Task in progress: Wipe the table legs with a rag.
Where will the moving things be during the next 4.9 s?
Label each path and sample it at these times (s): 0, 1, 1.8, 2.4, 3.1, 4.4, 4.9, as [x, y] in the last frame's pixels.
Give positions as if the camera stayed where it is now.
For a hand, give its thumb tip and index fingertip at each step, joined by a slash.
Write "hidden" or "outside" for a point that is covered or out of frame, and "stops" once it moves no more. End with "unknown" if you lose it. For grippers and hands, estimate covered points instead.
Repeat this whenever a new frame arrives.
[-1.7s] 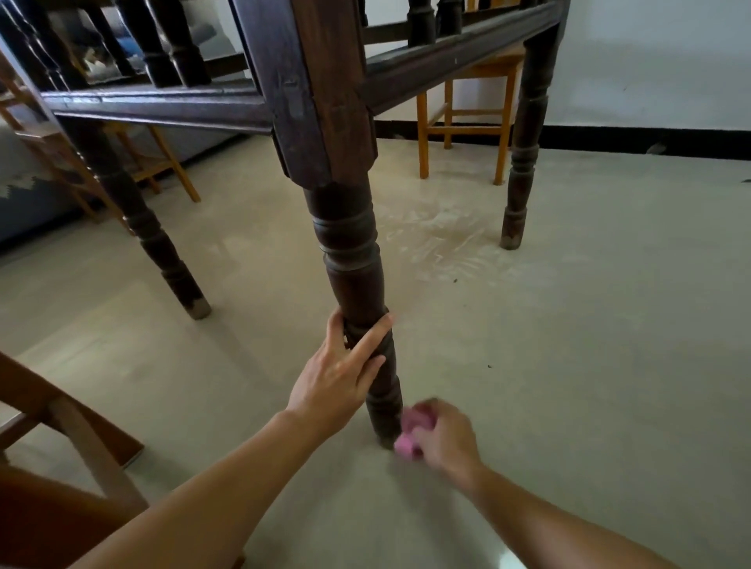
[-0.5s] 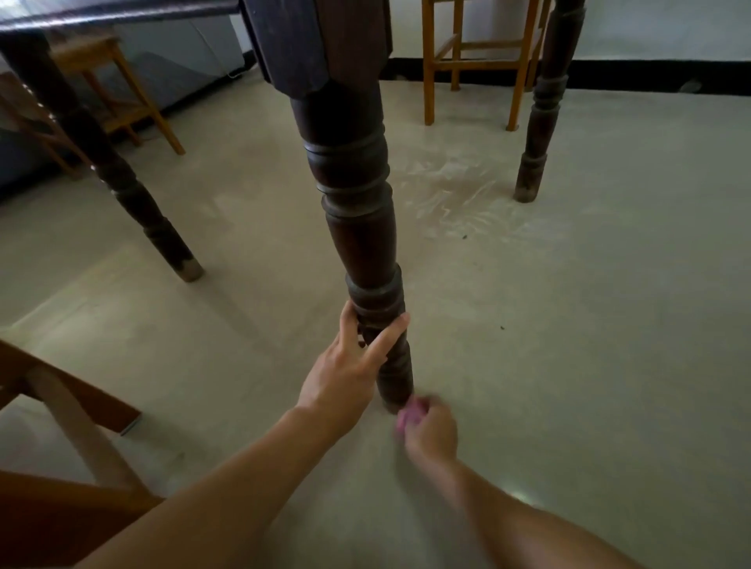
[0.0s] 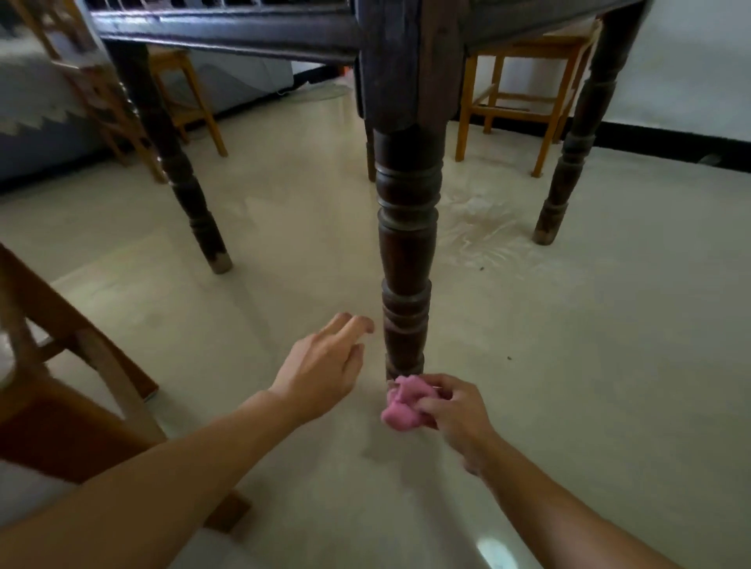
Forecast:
pink rag: [406, 402] [430, 297] [368, 285] [374, 291] [353, 314] [399, 445] [376, 415]
left hand: [366, 342]/[377, 319] [429, 310]/[425, 293] [363, 277]/[369, 265] [364, 277]/[367, 267] [357, 313]/[354, 304] [395, 441]/[396, 430] [369, 415]/[370, 408]
right hand: [410, 403]/[409, 385] [447, 168]/[443, 136] [435, 186]/[429, 150] [413, 272]/[378, 222] [419, 319]/[381, 284] [424, 369]/[388, 342] [424, 362]/[392, 349]

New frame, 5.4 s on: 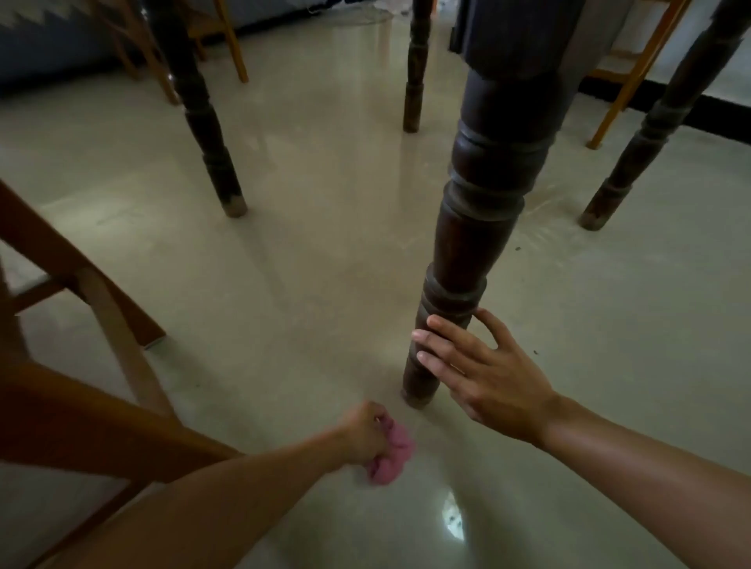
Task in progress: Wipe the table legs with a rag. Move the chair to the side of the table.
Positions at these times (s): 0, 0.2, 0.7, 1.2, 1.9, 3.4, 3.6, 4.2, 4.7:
pink rag: [391, 452] [331, 403] [131, 356] hidden hidden hidden hidden hidden hidden
left hand: [388, 450]/[392, 439] [321, 403]/[328, 395] [143, 293]/[43, 330] unknown
right hand: [459, 374]/[426, 341] [469, 411]/[431, 358] [384, 474]/[312, 312] unknown

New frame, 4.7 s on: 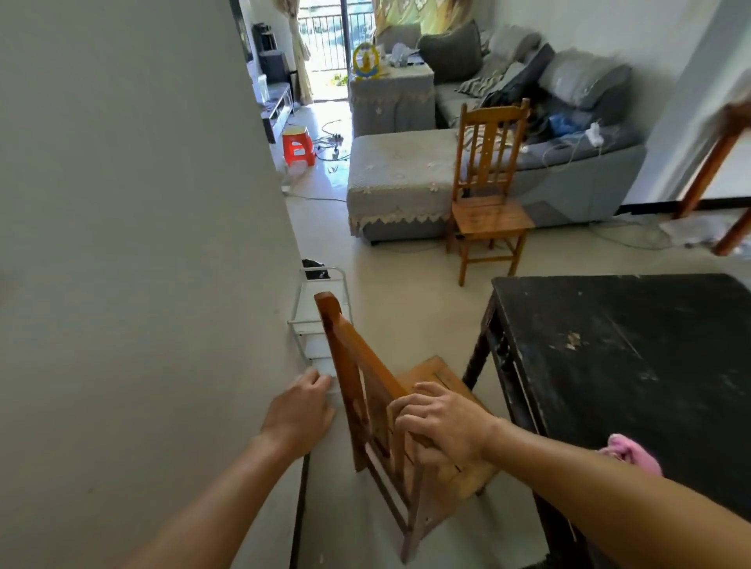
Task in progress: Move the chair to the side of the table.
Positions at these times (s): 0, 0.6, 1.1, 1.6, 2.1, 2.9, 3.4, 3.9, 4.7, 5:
wooden slat-back chair: [405, 440] [456, 438] [455, 444] [486, 464] [487, 455] [465, 414] [471, 449] stops
left hand: [335, 390]/[338, 378] [419, 363]/[412, 353] [418, 363]/[403, 371] [485, 352]/[469, 349] [495, 326]/[479, 327] [472, 297]/[447, 303] [512, 314]/[492, 314] outside unknown
right hand: [406, 446]/[395, 430] [545, 417]/[536, 384] [507, 418]/[529, 429] [540, 467]/[567, 461] [540, 423]/[560, 435] [457, 352]/[470, 368] [492, 352]/[513, 350] outside unknown

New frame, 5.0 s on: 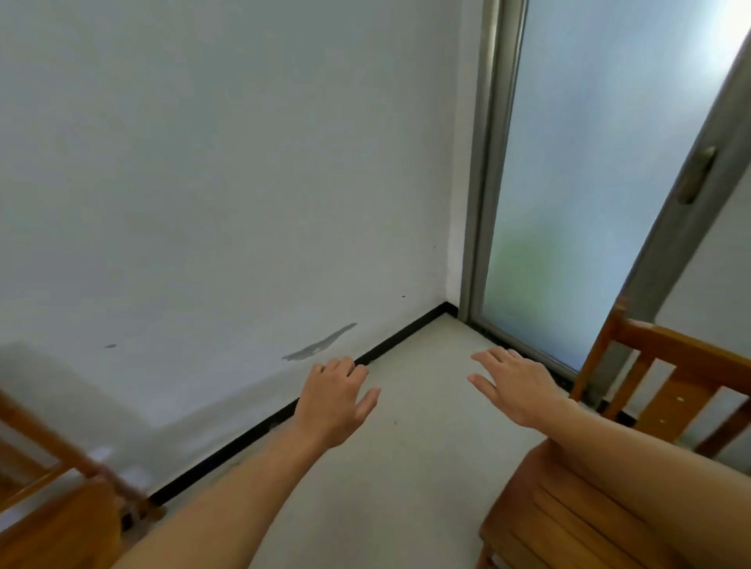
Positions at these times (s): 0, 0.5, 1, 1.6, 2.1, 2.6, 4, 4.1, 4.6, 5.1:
wooden slat-back chair: [622, 481] [622, 481] [622, 481] [622, 481] [608, 519] [609, 530] [502, 554] [496, 567] outside outside
left hand: [377, 387]/[362, 382] [456, 252]/[447, 252] [531, 223]/[529, 225] [673, 231]/[685, 242] [750, 296]/outside [701, 323]/[718, 338] [574, 365]/[596, 389] [563, 373]/[585, 399] [521, 459]/[556, 508] outside
right hand: [468, 373]/[470, 351] [524, 266]/[532, 261] [608, 261]/[627, 263] [697, 296]/[720, 309] [689, 297]/[715, 319] [641, 306]/[668, 318] [485, 334]/[457, 369] [473, 339]/[447, 376] [427, 407]/[402, 426] outside/[355, 566]

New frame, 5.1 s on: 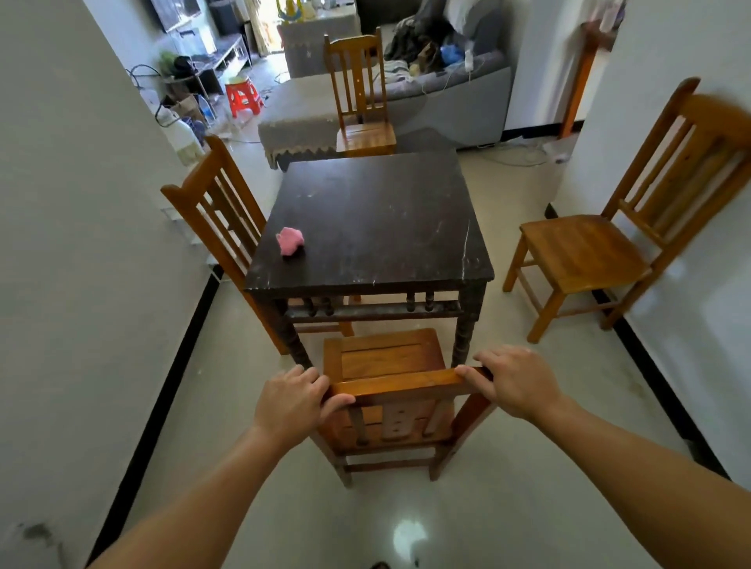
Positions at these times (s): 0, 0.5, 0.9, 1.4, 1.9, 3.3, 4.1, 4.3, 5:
wooden slat-back chair: [390, 411] [365, 367] [353, 343] [375, 382] stops
wooden slat-back chair: [610, 241] [610, 241] [610, 241] [610, 241] [610, 241] [634, 212] [585, 204] [568, 202] [575, 194]
left hand: [352, 390]/[322, 396] [316, 337]/[295, 342] [305, 310]/[287, 320] [364, 282]/[354, 281] [603, 198]/[582, 189] [728, 93]/[723, 93] [651, 96]/[633, 103] [624, 100]/[610, 105] [631, 104]/[608, 99]
right hand: [456, 366]/[478, 373] [408, 317]/[432, 332] [387, 294]/[417, 308] [442, 277]/[449, 266] [684, 226]/[686, 225] [749, 121]/outside [667, 119]/[667, 113] [642, 121]/[642, 115] [648, 117]/[647, 112]

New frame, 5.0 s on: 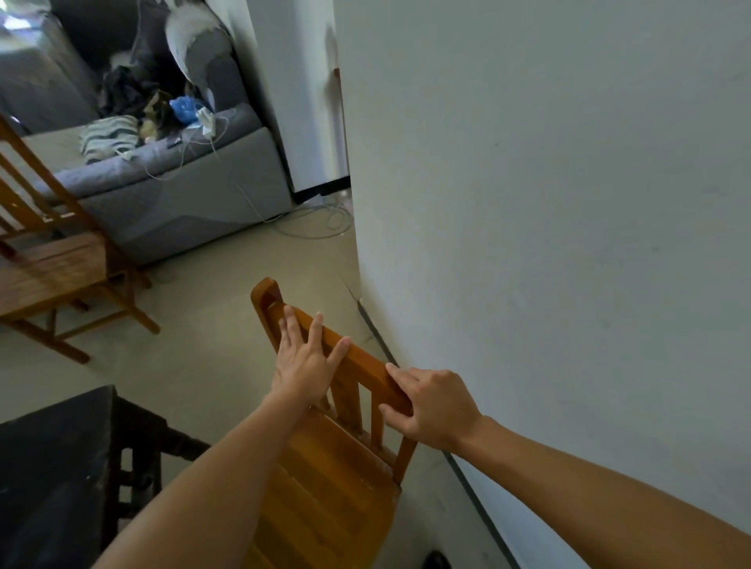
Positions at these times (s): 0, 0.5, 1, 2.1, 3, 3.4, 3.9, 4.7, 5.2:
wooden slat-back chair: [334, 440] [303, 527] [281, 531] outside [160, 487] hidden hidden hidden hidden
left hand: [351, 340]/[319, 309] [320, 443]/[299, 391] [358, 490]/[292, 443] outside [86, 367]/[58, 350] [88, 245]/[60, 236] [53, 173]/[32, 168] outside outside
right hand: [375, 402]/[380, 361] outside/[327, 515] [265, 399]/[246, 367] [156, 461]/[170, 434] [168, 299]/[163, 281] [163, 205]/[154, 194] [112, 146]/[108, 145] [17, 74]/[16, 79] outside

